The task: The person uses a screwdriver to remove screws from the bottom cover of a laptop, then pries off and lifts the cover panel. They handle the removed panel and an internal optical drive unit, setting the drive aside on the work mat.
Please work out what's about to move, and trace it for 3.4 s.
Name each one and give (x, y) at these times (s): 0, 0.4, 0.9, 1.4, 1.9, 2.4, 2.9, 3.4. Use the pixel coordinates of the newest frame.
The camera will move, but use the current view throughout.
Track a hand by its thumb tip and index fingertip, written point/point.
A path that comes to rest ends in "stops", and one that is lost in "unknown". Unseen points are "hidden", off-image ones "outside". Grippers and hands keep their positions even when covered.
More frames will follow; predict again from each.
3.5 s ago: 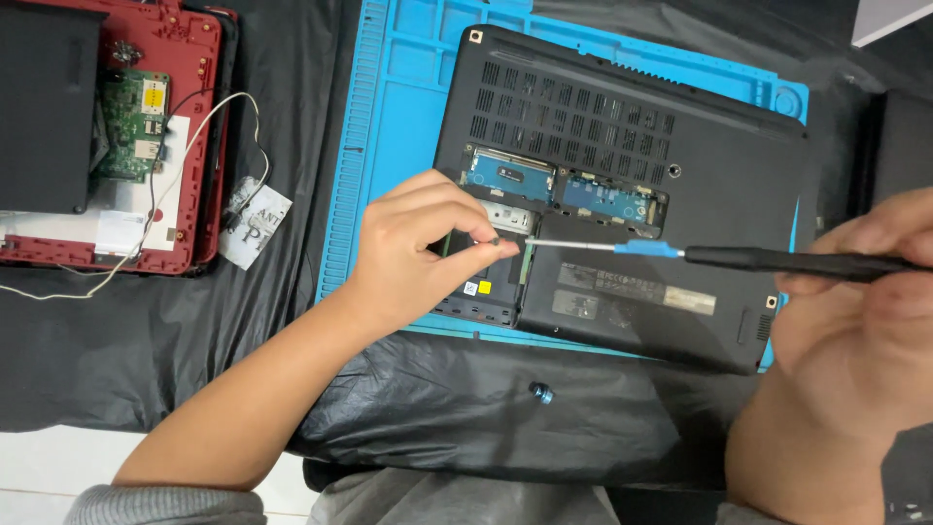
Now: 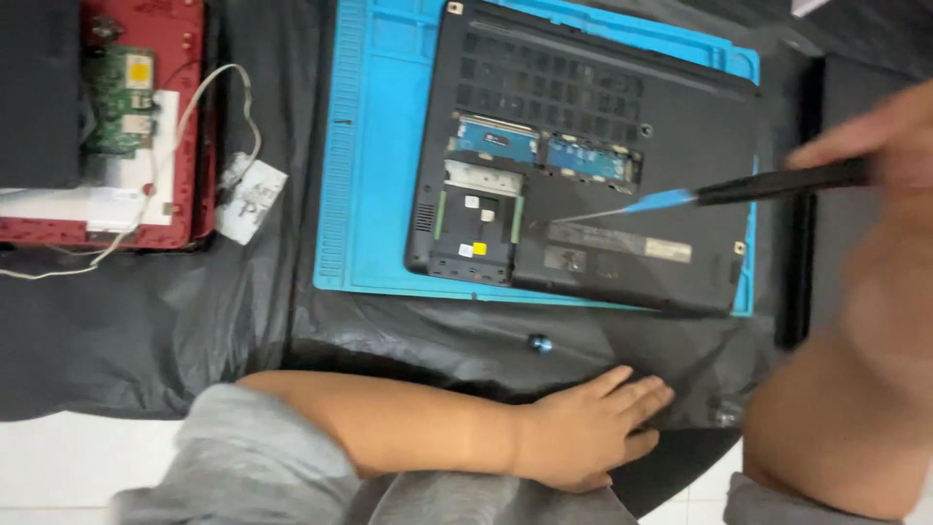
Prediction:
black and blue screwdriver: (736, 190) (479, 231) (466, 238) (440, 236) (467, 216) (447, 221) hidden hidden
left hand: (603, 483)/(651, 434) (621, 479)/(643, 463) (615, 474)/(644, 456) (610, 475)/(625, 462) (448, 417)/(438, 409) (443, 191)/(441, 179) (448, 208)/(453, 195) (449, 205)/(458, 170)
right hand: (846, 162)/(896, 128) (489, 195)/(516, 139) (474, 215)/(506, 155) (454, 225)/(468, 143) (491, 191)/(470, 115) (459, 233)/(467, 158) (427, 305)/(411, 261) (416, 303)/(390, 242)

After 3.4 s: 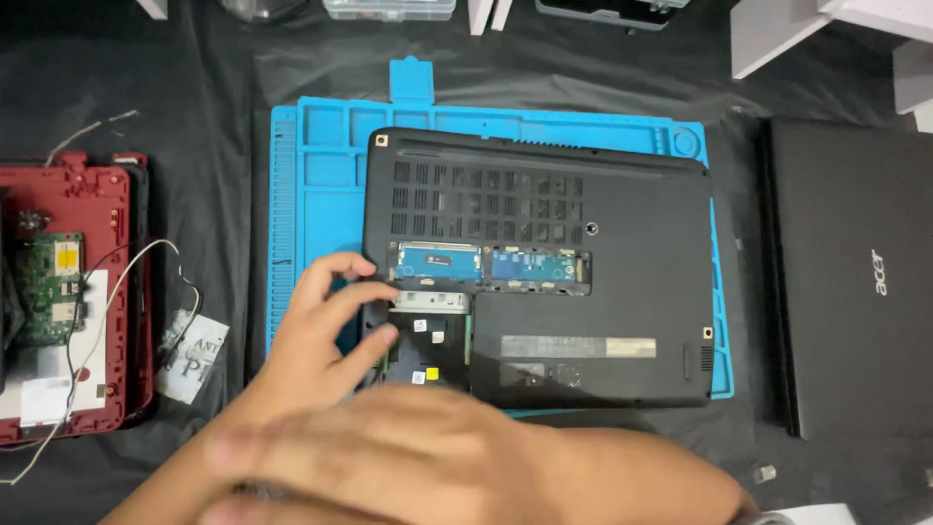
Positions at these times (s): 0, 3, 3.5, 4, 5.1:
upside-down black laptop: (539, 268) (453, 278) (477, 273) (509, 266) (535, 302)
right hand: (297, 519)/(246, 477) (422, 356)/(417, 329) unknown

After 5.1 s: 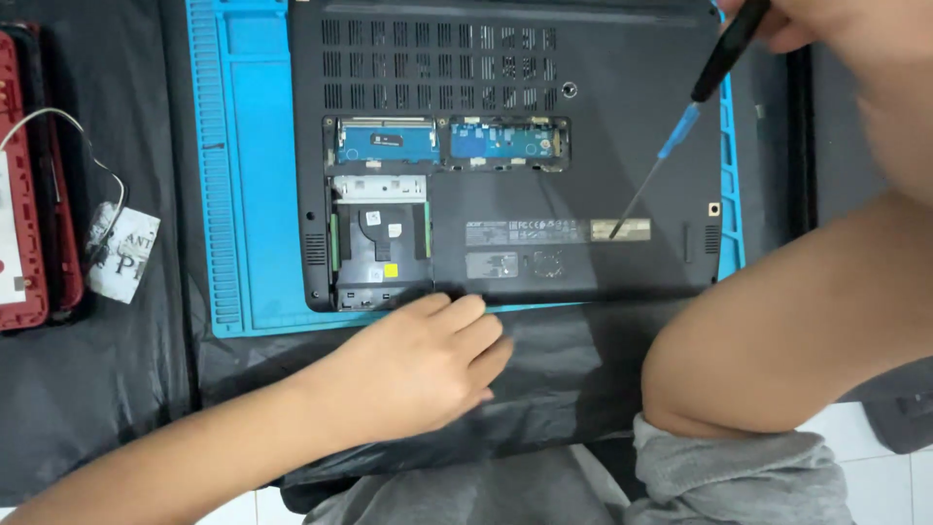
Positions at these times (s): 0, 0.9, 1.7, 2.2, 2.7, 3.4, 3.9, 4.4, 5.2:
black and blue screwdriver: (711, 76) (475, 208) outside outside (723, 160) outside outside outside outside
small blue magnetic screw holder: hidden (437, 228) (500, 224) (512, 230) stops
tiny black screw: hidden (413, 229) (713, 22) outside outside (547, 41) (545, 52) (559, 53) (569, 63)
left hand: (473, 389)/(473, 362) (435, 251)/(408, 221) (500, 253)/(505, 221) (579, 158)/(592, 86) outside (549, 55)/(522, 44) (544, 69)/(522, 48) (556, 76)/(537, 58) (564, 81)/(555, 63)
right hand: outside/(724, 10) (431, 251)/(429, 219) (738, 37)/(762, 14) outside outside outside outside unknown

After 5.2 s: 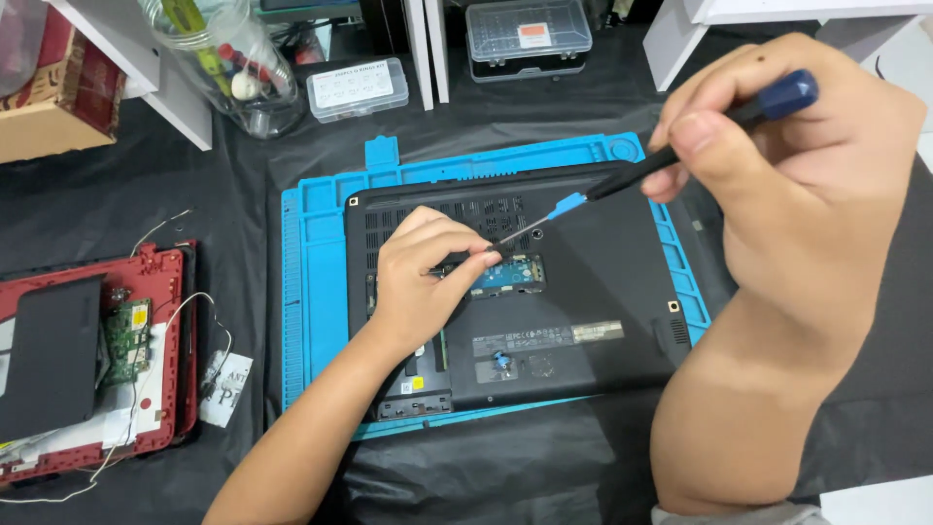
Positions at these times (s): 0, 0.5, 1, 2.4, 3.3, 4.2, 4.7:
black and blue screwdriver: (630, 175) (617, 192) (776, 248) (756, 264) (746, 242) (741, 250) (737, 251)
tiny black screw: (494, 248) (526, 270) hidden hidden hidden hidden hidden
left hand: (495, 258)/(484, 250) (522, 286)/(511, 266) outside/(654, 493) outside (637, 402)/(633, 313) stops
right hand: (689, 107)/(703, 123) (655, 143)/(710, 37) (808, 217)/(851, 160) (765, 236)/(846, 187) (741, 227)/(798, 188) (761, 228)/(820, 182) (778, 223)/(814, 171)

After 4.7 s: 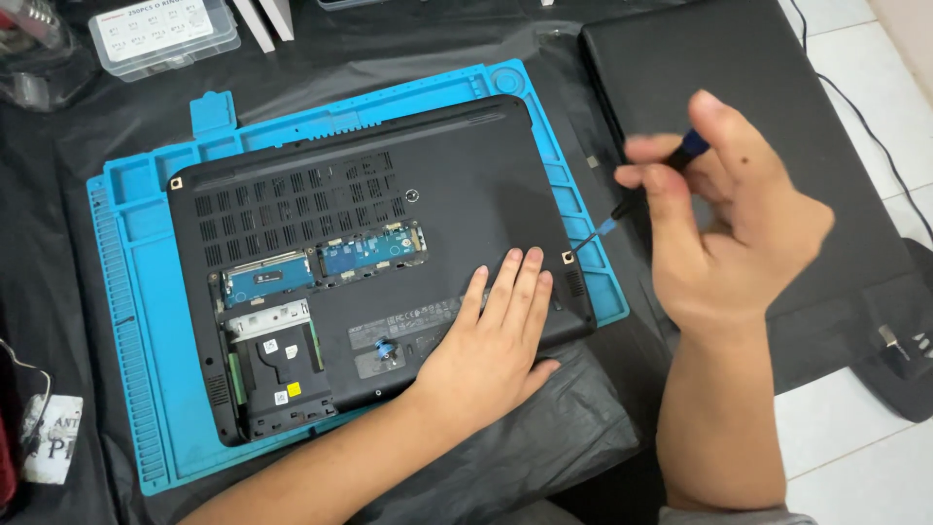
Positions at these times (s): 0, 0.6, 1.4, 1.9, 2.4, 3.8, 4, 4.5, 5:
black and blue screwdriver: (631, 201) (639, 206) (625, 212) (623, 204) (625, 200) (608, 215) (607, 210) (588, 214) (577, 240)
right hand: (672, 163)/(705, 97) (642, 170)/(707, 109) (629, 161)/(688, 113) (648, 152)/(676, 117) (643, 169)/(664, 109) (641, 172)/(662, 125) (650, 171)/(666, 137) (611, 160)/(628, 119) (545, 233)/(527, 213)

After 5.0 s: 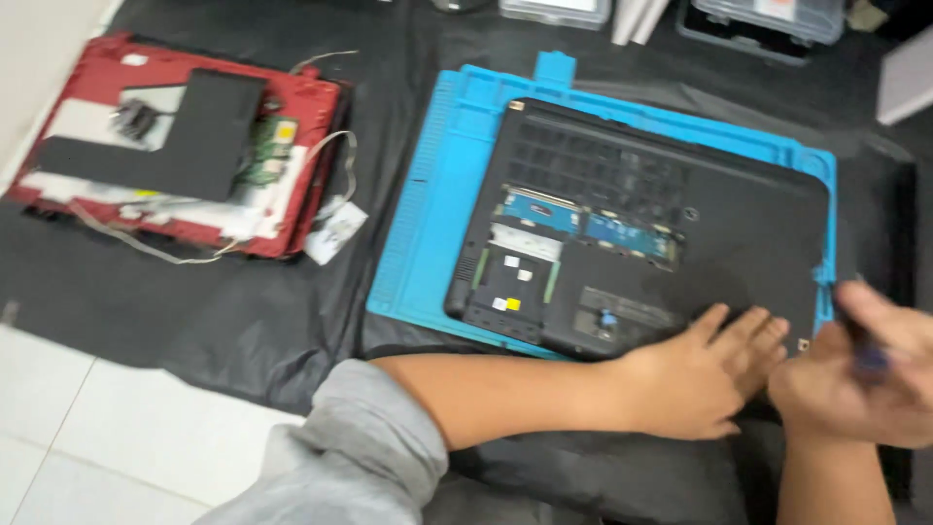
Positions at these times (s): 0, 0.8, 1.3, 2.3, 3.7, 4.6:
black and blue screwdriver: (850, 324) (753, 242) (752, 249) (752, 268) (798, 254) (846, 292)
black L-shaped cover panel: (182, 146) (182, 146) (210, 177) (333, 138) (638, 258) (587, 341)
left hand: (734, 430)/(765, 355) (562, 458)/(583, 426) (197, 249)/(130, 168) (305, 210)/(285, 106) (576, 308)/(634, 269) (608, 323)/(667, 341)
right hand: (811, 301)/(806, 274) (720, 278)/(708, 272) (789, 273)/(769, 253) (709, 299)/(697, 281) (714, 297)/(747, 233) (908, 445)/(829, 366)

